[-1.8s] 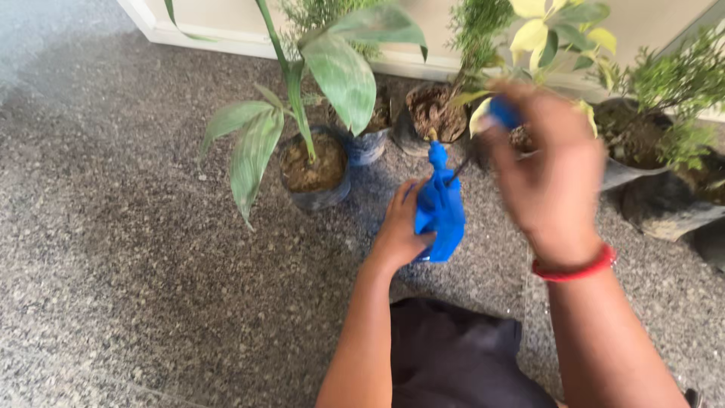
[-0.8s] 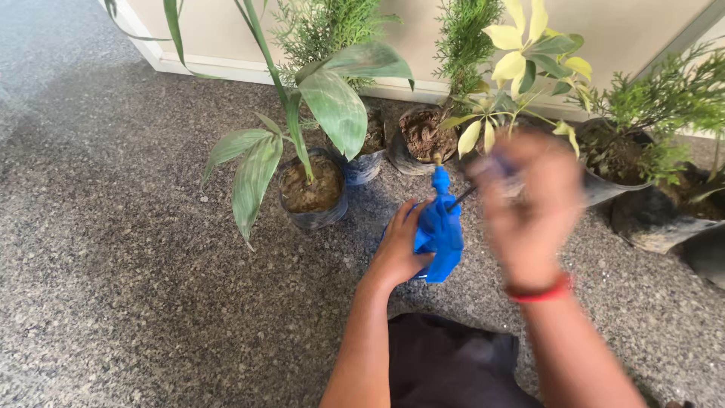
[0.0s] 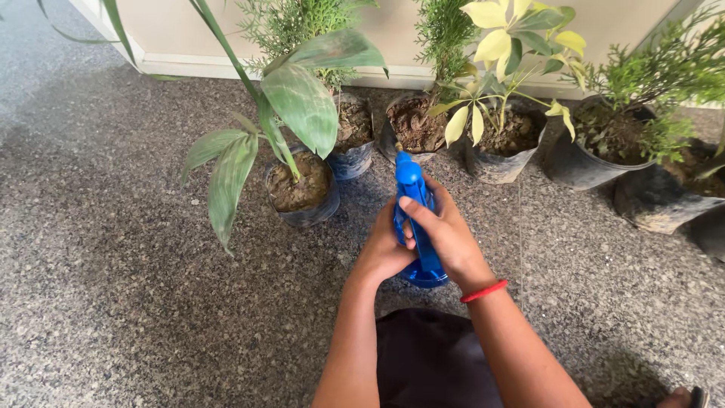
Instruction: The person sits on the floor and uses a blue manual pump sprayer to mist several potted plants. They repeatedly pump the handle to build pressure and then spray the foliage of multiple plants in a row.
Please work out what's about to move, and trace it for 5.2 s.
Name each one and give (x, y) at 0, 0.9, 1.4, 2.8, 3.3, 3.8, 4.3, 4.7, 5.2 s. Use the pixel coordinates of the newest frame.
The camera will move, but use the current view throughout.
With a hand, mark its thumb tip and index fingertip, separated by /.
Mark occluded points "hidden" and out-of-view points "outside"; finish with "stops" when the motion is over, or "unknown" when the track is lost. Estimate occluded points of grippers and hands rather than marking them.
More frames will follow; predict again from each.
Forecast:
blue pump sprayer: (419, 227) (419, 226) (423, 225) (376, 206) (367, 206) (368, 206) (369, 206) (367, 203) (410, 198)
left hand: (423, 243)/(410, 205) (424, 259)/(406, 194) (431, 260)/(401, 194) (404, 212)/(346, 187) (389, 209)/(346, 186) (388, 207)/(345, 186) (385, 207)/(339, 190) (382, 207)/(336, 189) (411, 222)/(381, 188)
right hand: (405, 202)/(416, 175) (424, 220)/(431, 180) (429, 222)/(433, 188) (352, 181)/(342, 172) (335, 191)/(322, 171) (336, 187)/(324, 170) (336, 184)/(324, 165) (335, 183)/(325, 163) (413, 180)/(420, 154)

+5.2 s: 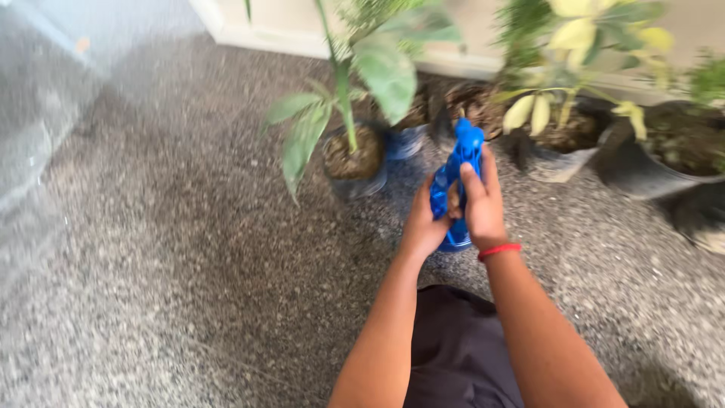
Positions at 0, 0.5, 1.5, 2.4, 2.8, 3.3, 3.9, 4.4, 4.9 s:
blue pump sprayer: (457, 187) (491, 233) (556, 271) (550, 271) (541, 268) (540, 263) (530, 269) (533, 272) (536, 277)
left hand: (453, 211)/(428, 173) (521, 249)/(501, 232) (567, 324)/(555, 305) (565, 322)/(551, 302) (561, 318)/(548, 296) (567, 315)/(552, 296) (561, 319)/(547, 299) (561, 328)/(549, 307) (563, 329)/(547, 313)
right hand: (464, 167)/(476, 143) (552, 245)/(534, 232) (624, 312)/(661, 295) (705, 333)/outside (711, 333)/outside (696, 334)/outside (718, 334)/outside outside (646, 327)/(647, 308)

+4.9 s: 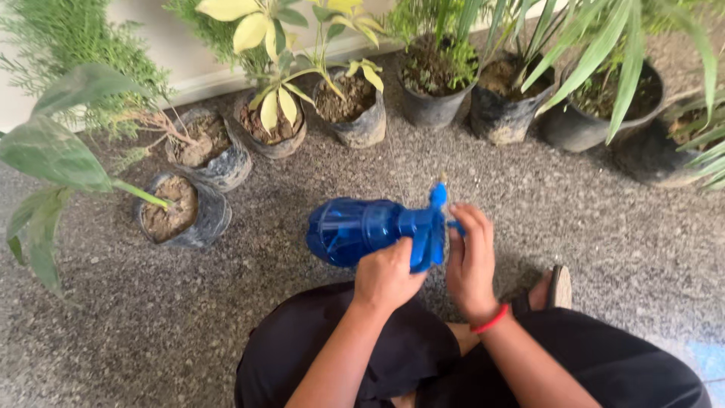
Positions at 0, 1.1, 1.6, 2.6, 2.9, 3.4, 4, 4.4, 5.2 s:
blue pump sprayer: (379, 230) (379, 229) (387, 228) (385, 230) (388, 224) (411, 207) (554, 201) (575, 202) (623, 195)
left hand: (427, 258)/(409, 252) (425, 257)/(410, 251) (431, 257)/(412, 251) (434, 263)/(416, 257) (434, 255)/(417, 243) (432, 255)/(430, 214) (400, 259)/(389, 233) (504, 253)/(510, 190) (591, 203)/(599, 169)
right hand: (460, 229)/(456, 213) (537, 210)/(556, 180) (496, 226)/(488, 206) (519, 216)/(522, 157) (501, 210)/(514, 179) (486, 207)/(453, 204) (648, 192)/(615, 182) (641, 191)/(645, 184) (665, 184)/(664, 185)

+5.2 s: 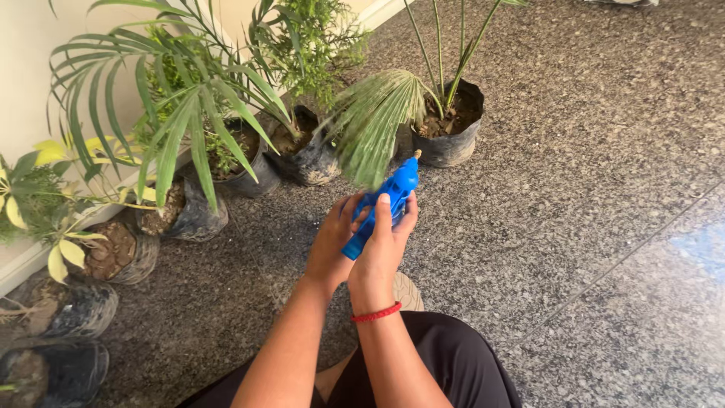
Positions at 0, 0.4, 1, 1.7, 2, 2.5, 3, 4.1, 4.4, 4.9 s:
blue pump sprayer: (379, 210) (376, 209) (376, 208) (379, 207) (379, 208) (378, 209) (330, 215) (365, 212) (348, 210) (267, 254)
left hand: (367, 224)/(359, 194) (368, 227)/(357, 194) (369, 227)/(356, 192) (371, 228)/(357, 192) (370, 229)/(357, 193) (370, 226)/(357, 192) (340, 242)/(307, 212) (359, 229)/(344, 194) (347, 234)/(322, 202) (279, 303)/(235, 254)
right hand: (384, 197)/(407, 188) (382, 197)/(403, 183) (390, 196)/(401, 181) (382, 205)/(408, 181) (386, 200)/(408, 182) (385, 200)/(408, 182) (325, 210)/(347, 182) (379, 204)/(396, 182) (352, 204)/(371, 179) (273, 246)/(283, 209)

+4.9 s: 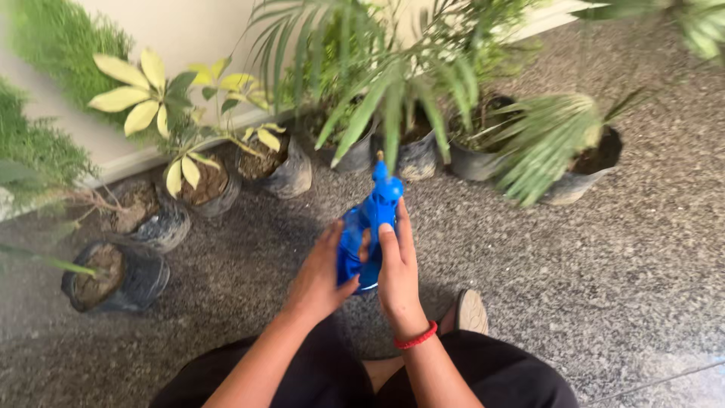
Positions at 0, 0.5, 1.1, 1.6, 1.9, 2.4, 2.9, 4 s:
blue pump sprayer: (367, 232) (379, 250) (363, 249) (359, 248) (343, 254) (322, 257) (304, 252) (302, 244)
left hand: (358, 281)/(336, 222) (378, 286)/(348, 232) (364, 286)/(336, 231) (358, 285)/(333, 231) (334, 275)/(317, 245) (316, 265)/(338, 271) (251, 248)/(280, 254) (248, 237)/(275, 239)
right hand: (384, 227)/(396, 197) (390, 260)/(412, 228) (363, 259)/(384, 219) (358, 256)/(379, 217) (361, 248)/(360, 219) (325, 286)/(350, 227) (338, 276)/(345, 233) (332, 284)/(335, 241)

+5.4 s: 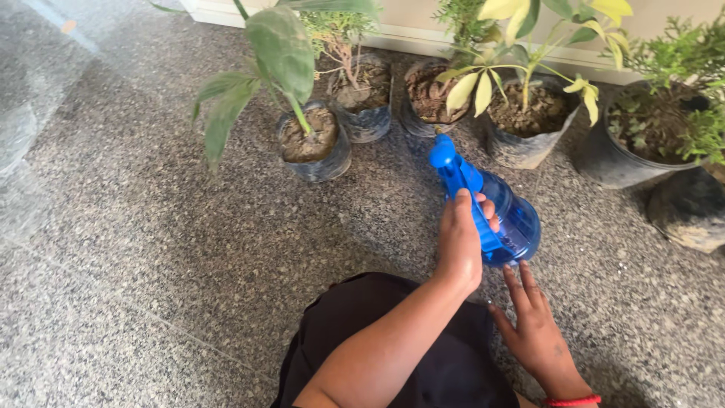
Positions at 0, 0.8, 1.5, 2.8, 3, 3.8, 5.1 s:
blue pump sprayer: (489, 210) (431, 197) (419, 197) (506, 220) (521, 231) (554, 258) (550, 257)
left hand: (461, 192)/(478, 199) (435, 183)/(450, 182) (413, 183)/(432, 178) (510, 213)/(523, 233) (549, 251)/(537, 258) (591, 327)/(549, 307) (583, 320)/(536, 303)
right hand: (491, 308)/(509, 266) (489, 314)/(500, 273) (488, 314)/(499, 274) (526, 296)/(533, 278) (571, 295)/(598, 271) (632, 305)/(665, 282) outside

